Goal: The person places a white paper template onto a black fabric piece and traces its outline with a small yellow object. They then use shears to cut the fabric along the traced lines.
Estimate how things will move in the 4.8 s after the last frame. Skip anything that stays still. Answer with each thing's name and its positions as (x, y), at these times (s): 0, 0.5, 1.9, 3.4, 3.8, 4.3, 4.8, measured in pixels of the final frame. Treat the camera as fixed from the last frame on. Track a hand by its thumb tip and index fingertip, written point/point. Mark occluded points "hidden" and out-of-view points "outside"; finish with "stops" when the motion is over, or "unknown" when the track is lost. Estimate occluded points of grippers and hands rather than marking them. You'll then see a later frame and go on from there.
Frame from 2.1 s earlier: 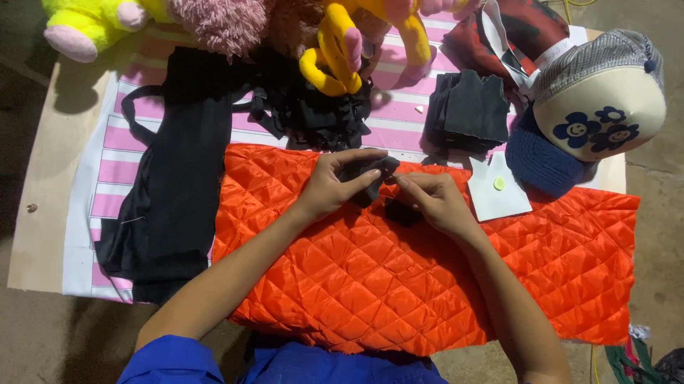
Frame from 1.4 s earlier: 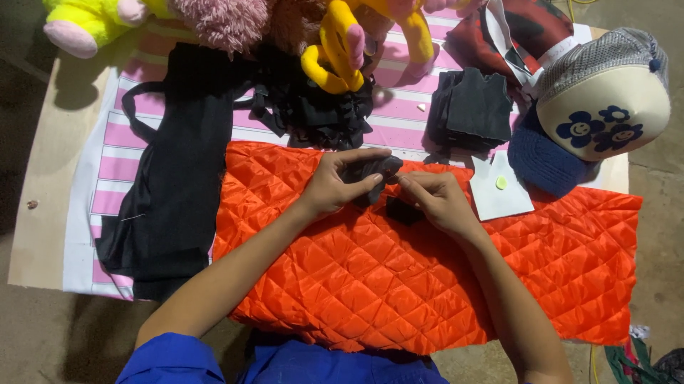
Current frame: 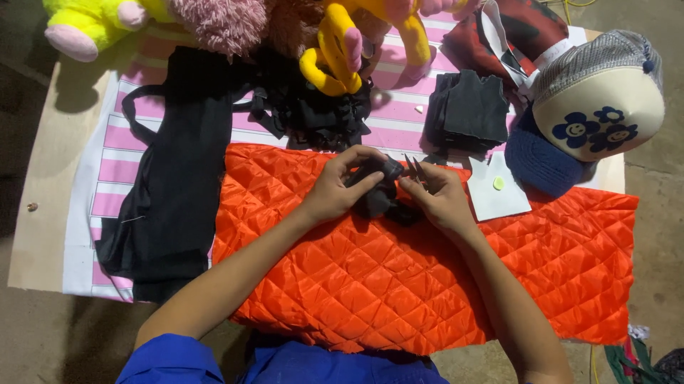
small black fabric piece: (378, 183) (381, 189) (373, 174) (373, 176) (373, 176) (368, 174) (378, 186)
small metal thread snips: (417, 174) (420, 167) (409, 177) (404, 180) (404, 180) (412, 177) (420, 171)
left hand: (381, 177)/(386, 155) (384, 184)/(390, 165) (385, 179)/(382, 146) (382, 183)/(386, 150) (383, 184)/(387, 152) (374, 167)/(378, 143) (387, 188)/(393, 163)
right hand: (399, 179)/(396, 171) (407, 177)/(402, 172) (413, 176)/(398, 165) (399, 182)/(390, 177) (401, 181)/(392, 176) (416, 172)/(400, 163) (401, 179)/(398, 175)

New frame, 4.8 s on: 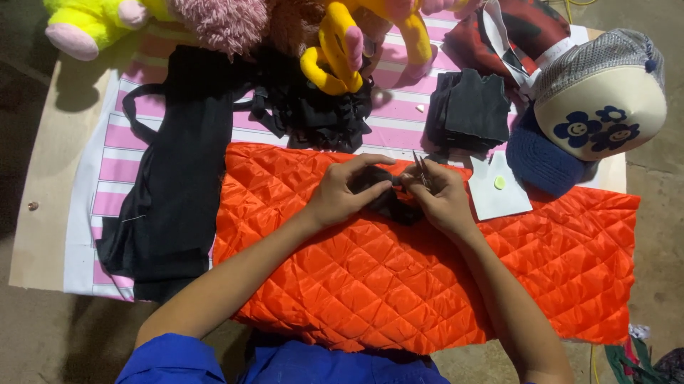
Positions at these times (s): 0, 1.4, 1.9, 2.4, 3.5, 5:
small metal thread snips: (422, 171) (419, 174) (438, 171) (434, 172) (405, 183) (405, 186)
left hand: (388, 188)/(395, 162) (383, 177)/(387, 153) (384, 186)/(395, 175) (388, 191)/(389, 168) (383, 181)/(382, 153) (388, 189)/(389, 156)
right hand: (402, 179)/(400, 175) (395, 191)/(398, 168) (407, 175)/(411, 165) (405, 177)/(406, 168) (405, 180)/(396, 199) (397, 178)/(405, 212)

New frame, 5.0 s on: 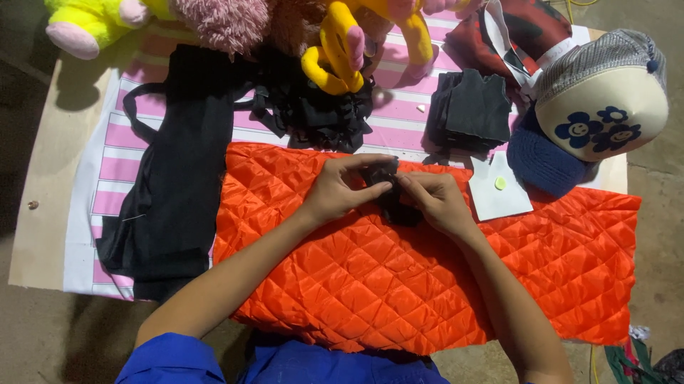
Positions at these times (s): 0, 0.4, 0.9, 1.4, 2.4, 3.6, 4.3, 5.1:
left hand: (388, 188)/(390, 155) (389, 191)/(391, 157) (389, 191)/(392, 157) (387, 185)/(381, 137) (392, 201)/(393, 140) (385, 173)/(384, 147) (388, 183)/(390, 155) (388, 186)/(393, 154)
right hand: (398, 177)/(406, 211) (397, 179)/(400, 211) (400, 181)/(392, 199) (414, 169)/(396, 180) (398, 185)/(398, 177) (404, 179)/(392, 186) (398, 178)/(414, 211) (395, 177)/(408, 209)

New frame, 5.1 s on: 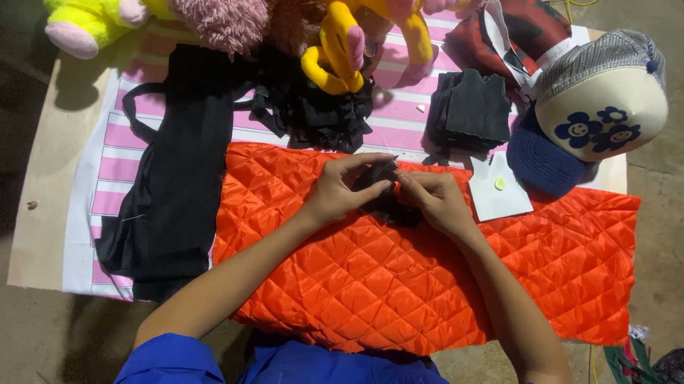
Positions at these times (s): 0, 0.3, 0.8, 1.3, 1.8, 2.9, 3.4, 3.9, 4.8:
small black fabric piece: (376, 180) (376, 180) (379, 179) (367, 174) (381, 184) (368, 165) (372, 170) stops
small metal thread snips: (405, 180) (405, 180) (412, 177) (401, 184) (430, 171) (404, 183) (403, 185) stops
left hand: (389, 186)/(393, 155) (389, 186)/(394, 154) (391, 185)/(391, 145) (373, 159)/(369, 136) (393, 197)/(392, 152) (380, 171)/(380, 148) (385, 180)/(388, 152) stops
right hand: (396, 177)/(409, 210) (395, 177)/(409, 211) (412, 171)/(400, 180) (402, 181)/(394, 180) (407, 178)/(406, 173) (416, 177)/(395, 173) (407, 179)/(396, 203) (402, 184)/(409, 214) (401, 184)/(398, 205)

